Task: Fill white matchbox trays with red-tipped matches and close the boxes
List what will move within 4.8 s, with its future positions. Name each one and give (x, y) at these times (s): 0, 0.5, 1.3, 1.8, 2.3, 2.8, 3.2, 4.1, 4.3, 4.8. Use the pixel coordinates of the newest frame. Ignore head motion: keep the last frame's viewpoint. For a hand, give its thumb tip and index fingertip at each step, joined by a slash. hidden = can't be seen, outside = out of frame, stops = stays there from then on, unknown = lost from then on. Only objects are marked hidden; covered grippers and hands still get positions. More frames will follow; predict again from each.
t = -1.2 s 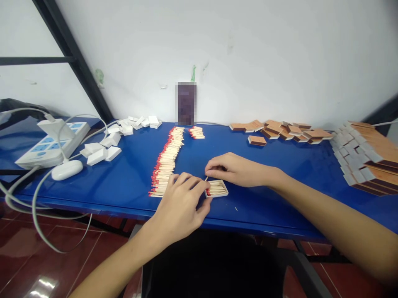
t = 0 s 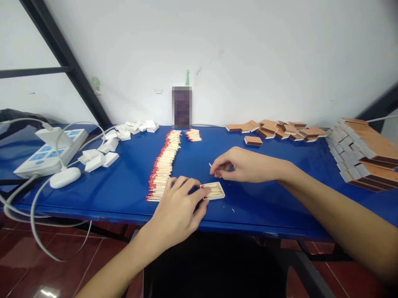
orange-brown matchbox sleeve: (253, 141) (253, 141) (253, 141) (253, 141) (252, 140) (232, 188) (228, 184) (216, 191) (214, 192) (217, 189)
single matchstick: (211, 166) (211, 176) (210, 185) hidden hidden hidden hidden hidden hidden hidden
left hand: (205, 198)/(210, 194) (205, 199)/(210, 187) (205, 198)/(209, 194) (205, 199)/(210, 186) (205, 198)/(212, 185) (205, 197)/(209, 178) (204, 198)/(210, 180) (211, 206)/(202, 202) (212, 207)/(205, 202) (210, 206)/(204, 200)
right hand: (219, 174)/(211, 178) (213, 180)/(208, 180) (215, 188)/(216, 190) (218, 181)/(219, 182) (255, 145)/(248, 145) (230, 200)/(219, 182) (226, 196)/(216, 179) (220, 205)/(205, 191) (217, 207)/(203, 195) (216, 201)/(208, 194)

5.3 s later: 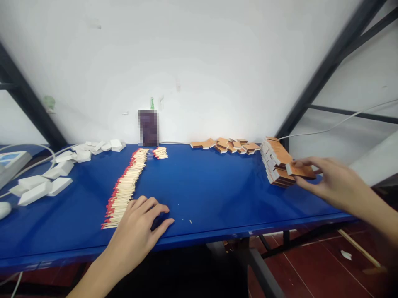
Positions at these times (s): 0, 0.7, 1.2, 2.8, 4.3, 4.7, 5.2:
orange-brown matchbox sleeve: (301, 171) (288, 175) hidden hidden hidden hidden hidden
empty white matchbox tray: (60, 185) (60, 185) (64, 184) hidden (174, 213) (176, 213) (178, 213)
small bunch of red-tipped matches: (160, 152) (160, 152) (160, 152) (160, 153) (172, 171) stops
left hand: (171, 216)/(168, 214) (170, 216)/(169, 215) (77, 183)/(75, 176) unknown
right hand: (294, 178)/(294, 168) (286, 176)/(283, 172) (207, 165)/(209, 166) (158, 163)/(154, 150) (173, 180)/(167, 164) (181, 177)/(179, 175) (179, 178)/(178, 179)

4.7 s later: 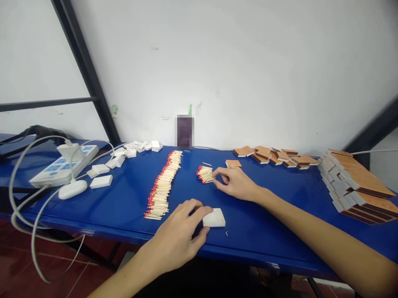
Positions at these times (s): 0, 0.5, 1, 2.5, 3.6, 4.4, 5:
right hand: (214, 181)/(212, 179) (212, 183)/(210, 183) (213, 182)/(210, 181) (217, 185)/(216, 187) (214, 185)/(211, 184) (214, 187)/(214, 189) (212, 188)/(213, 191)

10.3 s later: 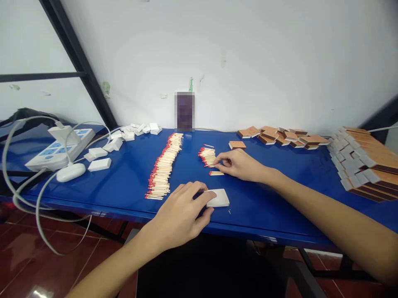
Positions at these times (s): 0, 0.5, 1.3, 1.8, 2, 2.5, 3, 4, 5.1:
right hand: (216, 166)/(215, 168) (215, 168)/(219, 172) (215, 165)/(216, 169) (217, 168)/(216, 172) (218, 167)/(215, 170) (217, 167)/(216, 172) (223, 167)/(220, 169) (222, 177)/(223, 173) (216, 170)/(219, 171)

